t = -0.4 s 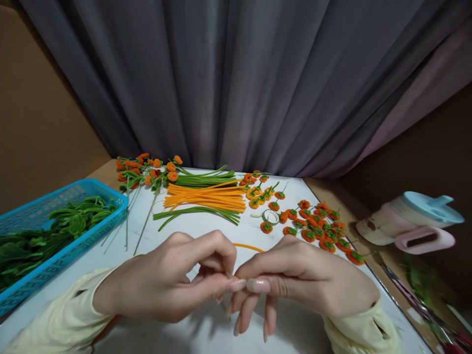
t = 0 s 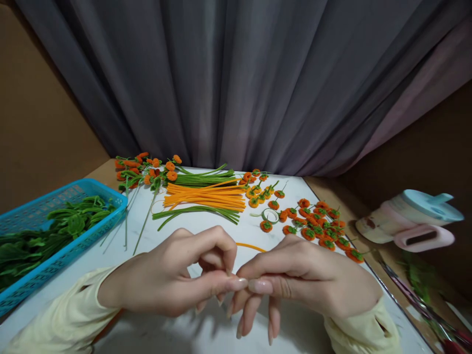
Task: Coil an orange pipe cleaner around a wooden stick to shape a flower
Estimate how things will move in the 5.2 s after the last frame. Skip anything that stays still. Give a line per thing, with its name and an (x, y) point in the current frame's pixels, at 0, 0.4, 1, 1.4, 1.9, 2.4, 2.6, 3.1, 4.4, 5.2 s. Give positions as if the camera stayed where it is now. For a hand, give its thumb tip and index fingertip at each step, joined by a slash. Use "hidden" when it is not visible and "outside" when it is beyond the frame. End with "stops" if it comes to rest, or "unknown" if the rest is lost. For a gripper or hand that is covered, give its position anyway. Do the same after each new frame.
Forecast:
left hand: (234, 282)/(224, 276) (241, 290)/(243, 281) (241, 273)/(233, 269) (238, 285)/(230, 286) (233, 295)/(234, 318) (229, 293)/(227, 317) (229, 290)/(227, 306) (222, 303)/(248, 296) (216, 308)/(245, 309) (215, 312)/(246, 312)
right hand: (252, 285)/(226, 313) (248, 281)/(252, 295) (251, 273)/(253, 274) (237, 297)/(252, 283) (229, 315)/(232, 287) (228, 321)/(231, 292) (227, 321)/(228, 292) (229, 329)/(228, 299) (226, 326)/(227, 299) (226, 328)/(225, 304)

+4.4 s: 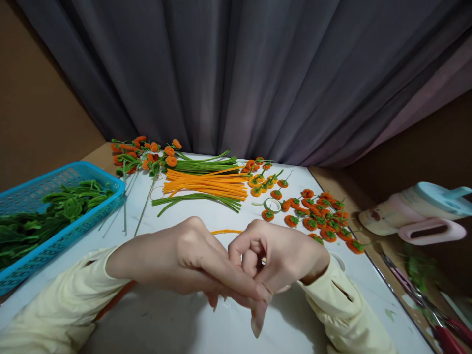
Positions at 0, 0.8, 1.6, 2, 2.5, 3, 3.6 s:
left hand: (234, 296)/(268, 298) (234, 301)/(269, 301) (225, 269)/(235, 285) (210, 270)/(233, 298) (198, 270)/(233, 301) (203, 273)/(231, 303) (200, 282)/(227, 308)
right hand: (246, 316)/(243, 286) (245, 317)/(242, 291) (248, 309)/(245, 266) (248, 319)/(245, 269) (250, 324)/(243, 271) (254, 324)/(246, 270) (242, 318)/(237, 276)

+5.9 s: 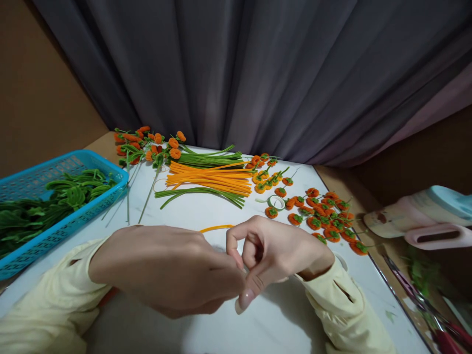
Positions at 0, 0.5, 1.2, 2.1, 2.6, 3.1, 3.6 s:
left hand: (207, 286)/(203, 296) (198, 269)/(227, 303) (213, 263)/(238, 294) (298, 253)/(301, 262) (289, 253)/(278, 259) (273, 269)/(269, 299) (224, 270)/(233, 300)
right hand: (249, 330)/(243, 269) (235, 308)/(249, 273) (242, 307)/(254, 266) (309, 254)/(321, 258) (291, 257)/(300, 261) (266, 293)/(274, 263) (241, 301)/(244, 271)

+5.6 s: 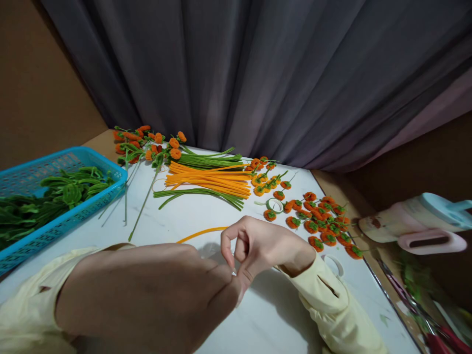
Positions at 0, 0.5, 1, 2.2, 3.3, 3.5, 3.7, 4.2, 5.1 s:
right hand: (237, 308)/(235, 269) (242, 315)/(238, 263) (234, 319)/(240, 264) (229, 299)/(254, 267) (292, 285)/(288, 292) (306, 286)/(288, 285) (309, 265)/(290, 284) (306, 269)/(305, 283) (260, 297)/(272, 270)

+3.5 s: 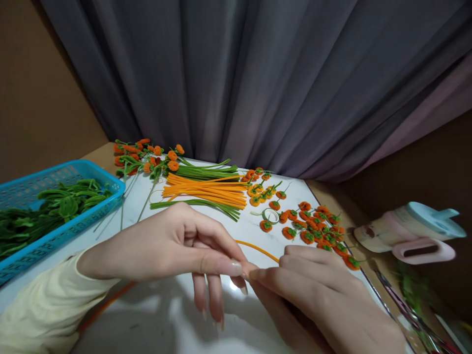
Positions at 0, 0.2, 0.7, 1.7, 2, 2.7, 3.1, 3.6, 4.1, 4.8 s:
left hand: (242, 269)/(255, 279) (242, 266)/(258, 273) (250, 269)/(254, 267) (235, 276)/(232, 302) (217, 279)/(214, 305) (209, 290)/(205, 317) (197, 277)/(205, 307) unknown
right hand: (259, 278)/(248, 280) (261, 261)/(251, 280) (259, 264)/(258, 276) (228, 293)/(242, 271) (218, 304)/(225, 275) (207, 317)/(221, 281) (215, 323)/(228, 268) (218, 314)/(228, 263) (217, 307)/(226, 260) (225, 313)/(230, 258)

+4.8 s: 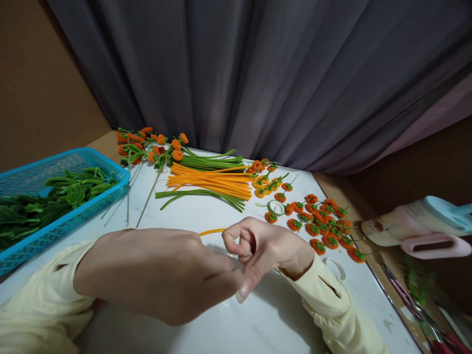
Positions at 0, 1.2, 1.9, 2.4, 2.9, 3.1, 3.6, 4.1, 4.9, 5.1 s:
left hand: (204, 281)/(203, 300) (200, 263)/(203, 288) (206, 285)/(212, 295) (209, 290)/(220, 299) (206, 271)/(221, 290) (198, 256)/(227, 289) (202, 269)/(236, 308) (197, 268)/(227, 303) (207, 269)/(221, 292) (195, 262)/(214, 286)
right hand: (255, 315)/(250, 251) (253, 309)/(251, 249) (251, 308)/(246, 250) (264, 315)/(251, 250) (268, 314)/(255, 252) (253, 320)/(253, 252) (234, 328)/(258, 263) (230, 322)/(257, 264) (230, 278)/(253, 259) (229, 281)/(251, 261)

